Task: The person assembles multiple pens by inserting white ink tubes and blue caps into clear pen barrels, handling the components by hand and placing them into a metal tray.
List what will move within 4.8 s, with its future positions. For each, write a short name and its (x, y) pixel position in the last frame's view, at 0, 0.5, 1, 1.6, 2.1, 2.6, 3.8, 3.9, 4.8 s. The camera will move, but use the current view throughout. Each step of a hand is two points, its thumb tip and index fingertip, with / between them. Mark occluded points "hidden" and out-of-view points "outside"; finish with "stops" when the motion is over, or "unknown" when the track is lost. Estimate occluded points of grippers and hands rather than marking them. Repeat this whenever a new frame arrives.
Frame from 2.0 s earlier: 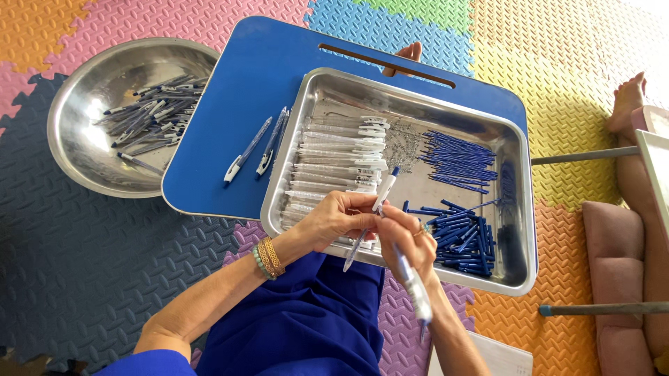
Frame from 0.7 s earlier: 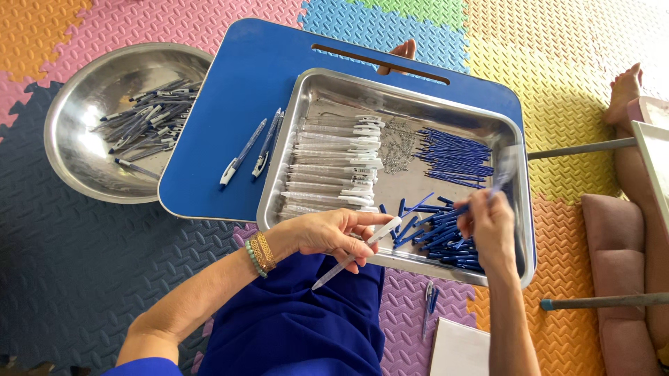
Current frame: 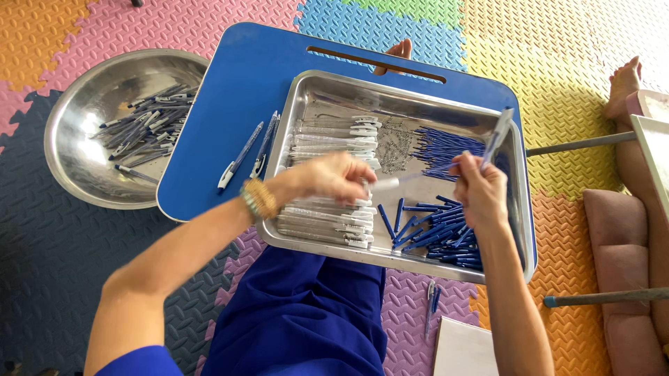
blue and white click pen: (493, 144) (462, 148) (453, 145) (521, 146) (522, 154) (523, 184) (409, 195) (457, 187) (435, 231)
clear pen with white clip: (355, 190) (354, 153) (335, 154) hidden hidden hidden hidden hidden hidden
clear pen with white clip: (240, 157) (240, 157) (240, 157) (240, 157) (238, 158) (236, 159) (339, 252) (343, 244) (350, 235)
left hand: (364, 202)/(378, 186) (365, 146)/(370, 149) (333, 155)/(343, 152) (406, 165)/(409, 165) (321, 118)/(328, 109) (239, 151)/(238, 151) (354, 255)/(369, 224) (353, 244)/(366, 223) (357, 234)/(374, 212)
right hand: (469, 154)/(458, 161) (453, 152)/(451, 155) (446, 152)/(447, 159) (490, 150)/(476, 155) (502, 163)/(505, 156) (495, 185)/(476, 187) (386, 211)/(375, 210) (434, 196)/(394, 209) (376, 220)/(384, 219)

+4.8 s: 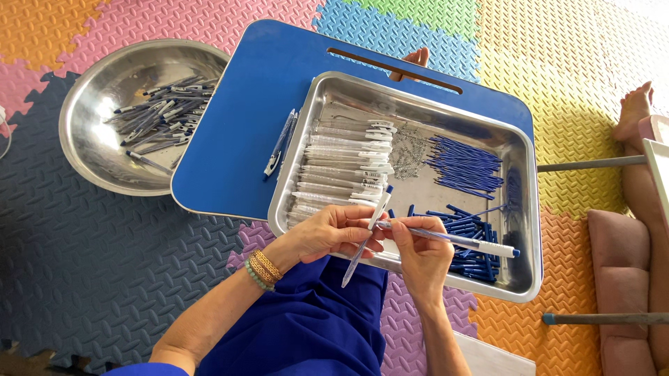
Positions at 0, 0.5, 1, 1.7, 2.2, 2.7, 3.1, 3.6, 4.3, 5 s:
blue and white click pen: (450, 238) (449, 248) (464, 201) (534, 181) (465, 202) (524, 161) (507, 153) (507, 172) (492, 196) (422, 199)
clear pen with white clip: (367, 236) (367, 235) (373, 237) (368, 253) (360, 250) (375, 180) (383, 147) (351, 171) hidden hidden
clear pen with white clip: (279, 144) (279, 144) (279, 144) (279, 144) (279, 144) (279, 144) (279, 144) (279, 144) (275, 146) (345, 187)
thin blue ink refill: hidden hidden hidden (432, 202) (428, 205) (466, 175) hidden hidden hidden hidden
left hand: (371, 235)/(388, 215) (373, 235)/(385, 211) (379, 235)/(394, 217) (376, 251)/(396, 236) (369, 247)/(389, 234) (382, 188)/(400, 181) (399, 152)/(397, 152) (356, 174)/(369, 172) (267, 143)/(270, 143) (365, 199)/(355, 183)
right hand: (391, 223)/(398, 222) (385, 222)/(395, 224) (426, 197)/(415, 183) (521, 180)/(508, 180) (454, 220)/(450, 223) (500, 164)/(489, 168) (484, 161)/(478, 162) (498, 180)/(505, 173) (482, 208)/(485, 205) (398, 200)/(388, 186)

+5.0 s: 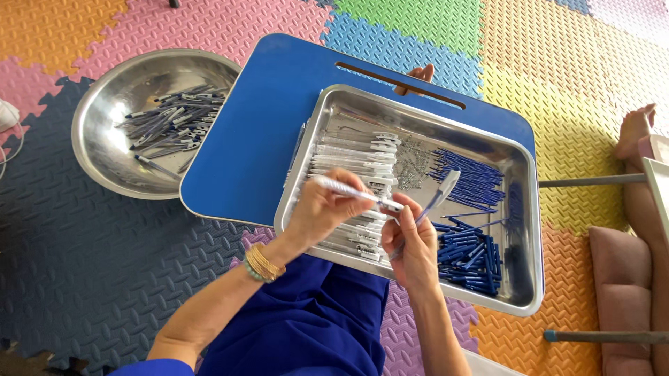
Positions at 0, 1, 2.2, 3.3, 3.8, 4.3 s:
blue and white click pen: (429, 209) (466, 238) (416, 296) (467, 194) (433, 225) (442, 191)
clear pen with white clip: (355, 194) (377, 236) (381, 239) (369, 266) (362, 264) (387, 205)
left hand: (374, 207)/(365, 191) (379, 242)/(392, 220) (391, 242)/(400, 219) (374, 268)/(398, 233) (372, 265)/(396, 225) (390, 200)/(414, 197)
right hand: (405, 210)/(395, 195) (410, 229)/(420, 228) (385, 238)/(390, 243) (454, 195)/(444, 203) (434, 241)/(438, 253) (436, 197)/(416, 193)

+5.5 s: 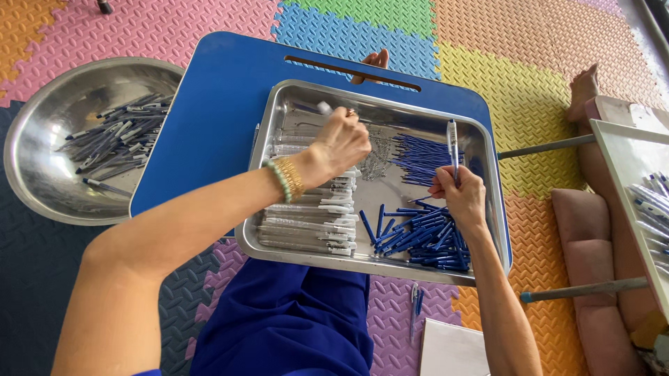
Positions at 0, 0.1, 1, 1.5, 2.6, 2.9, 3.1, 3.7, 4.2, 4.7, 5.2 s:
blue and white click pen: (455, 157) (457, 158) (481, 183) (468, 189) (429, 204) (434, 216) (438, 219) (426, 217) (423, 216) (409, 265) (408, 175)
clear pen with white clip: hidden hidden hidden (236, 149) (269, 177) (323, 193) (339, 208) (344, 225) (345, 226) (346, 227) (342, 246)
left hand: (347, 143)/(342, 143) (359, 138)/(354, 138) (259, 152)/(256, 133) (237, 166)/(251, 150) (283, 195)/(292, 170) (329, 202)/(340, 188) (344, 210)/(355, 184) (347, 220)/(366, 202) (352, 226)/(364, 199) (353, 223)/(365, 200) (351, 241)/(374, 211)
right hand: (439, 169)/(438, 172) (442, 170)/(440, 173) (469, 190)/(448, 196) (458, 195)/(440, 197) (410, 207)/(395, 209) (404, 210)/(387, 214) (392, 212)/(396, 211) (377, 207)/(385, 204) (369, 211)/(378, 206) (363, 222)/(369, 231) (386, 183)/(371, 202)

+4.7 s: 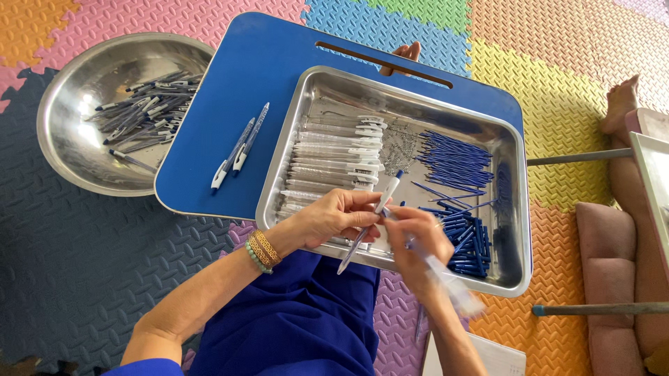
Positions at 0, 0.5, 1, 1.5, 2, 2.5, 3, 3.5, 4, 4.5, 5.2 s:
blue and white click pen: (434, 266) (440, 175) (456, 180) (421, 181) (426, 179) (461, 176) (471, 164) (488, 157) (449, 175) (479, 177) (480, 190)
clear pen with white clip: (370, 221) (365, 240) (350, 253) (357, 229) (388, 184) (369, 154) (383, 153) (390, 155) (342, 168) hidden hidden
left hand: (378, 219)/(390, 196) (376, 237)/(400, 209) (363, 245)/(388, 209) (380, 226)/(394, 200) (393, 188)/(391, 191) (371, 161)/(374, 167) (385, 161)/(387, 156) (394, 160)/(396, 158) (354, 175)/(364, 168) (293, 142)/(301, 127) (257, 149)/(240, 140)
right hand: (389, 219)/(395, 228) (416, 181)/(398, 199) (438, 195)/(431, 211) (409, 191)/(391, 192) (416, 190)/(401, 192) (441, 186)/(435, 190) (449, 176)/(448, 175) (471, 170)/(469, 167) (452, 191)/(456, 185) (463, 185)/(462, 200) (469, 190)/(443, 204)

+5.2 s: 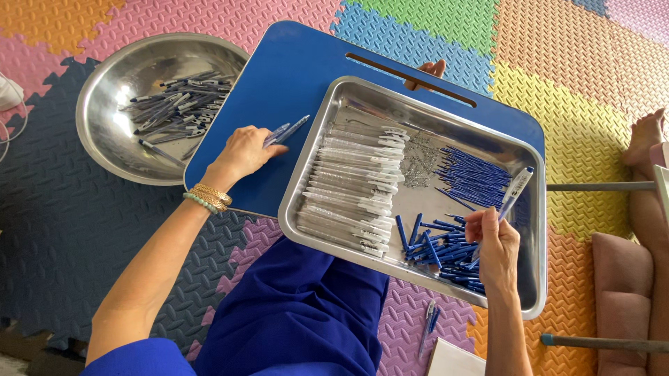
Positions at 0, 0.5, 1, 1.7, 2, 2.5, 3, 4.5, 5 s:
blue and white click pen: (505, 209) (426, 206) (444, 197) (462, 241) (457, 243) (458, 243) (411, 292) (514, 205) (468, 191)
clear pen with white clip: (263, 143) (302, 166) (382, 230) (371, 235) (371, 234) (371, 237) (376, 236) (360, 277) (373, 264)
clear pen with white clip: (284, 135) (286, 141) (289, 148) stops
left hand: (287, 149)/(271, 139) (335, 168)/(337, 152) (371, 231)/(388, 207) (377, 239)/(392, 220) (378, 240)/(392, 215) (383, 242)/(395, 215) (388, 237)/(395, 215) (371, 279)/(404, 242) (385, 263)/(413, 233)
right hand: (494, 207)/(466, 219) (414, 216)/(384, 218) (428, 202)/(410, 193) (402, 228)/(408, 226) (395, 230)/(402, 226) (392, 227)/(399, 223) (383, 234)/(383, 237) (489, 213)/(478, 222) (445, 207)/(431, 213)

